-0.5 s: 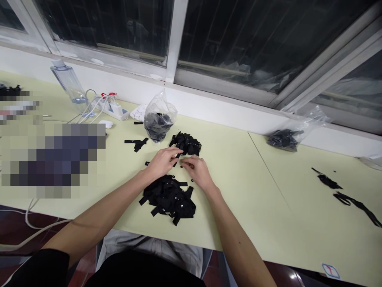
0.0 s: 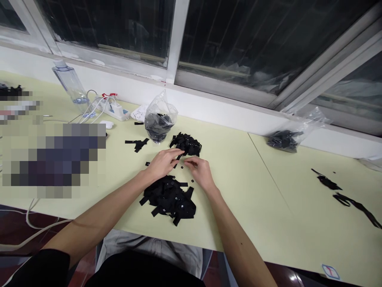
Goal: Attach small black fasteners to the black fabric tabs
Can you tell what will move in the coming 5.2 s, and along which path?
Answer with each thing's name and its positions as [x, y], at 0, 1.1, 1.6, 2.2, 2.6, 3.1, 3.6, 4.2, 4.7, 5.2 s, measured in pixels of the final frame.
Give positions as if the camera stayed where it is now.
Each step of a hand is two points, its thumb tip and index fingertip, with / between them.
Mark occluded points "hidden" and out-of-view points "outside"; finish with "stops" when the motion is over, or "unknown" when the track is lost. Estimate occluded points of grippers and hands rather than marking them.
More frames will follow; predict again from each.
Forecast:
black fabric tab: [177, 160] [182, 162] [183, 162] [193, 160] [190, 161] [187, 163] stops
small black fastener: [182, 167] [182, 167] [182, 167] [182, 167] [182, 167] [184, 161] [183, 156] [186, 157] hidden hidden
left hand: [177, 161]/[186, 153] [184, 166]/[190, 152] [184, 165]/[191, 153] [183, 157]/[187, 151] [183, 167]/[183, 168] [180, 165]/[182, 168] [182, 155]/[184, 156] [185, 157]/[187, 157] stops
right hand: [186, 163]/[183, 163] [185, 160]/[186, 159] [187, 159]/[188, 156] [197, 155]/[198, 155] [195, 155]/[196, 155] [191, 157]/[194, 158] [188, 158]/[191, 159] [189, 158]/[191, 159] [189, 159]/[191, 158] [190, 160]/[189, 160]

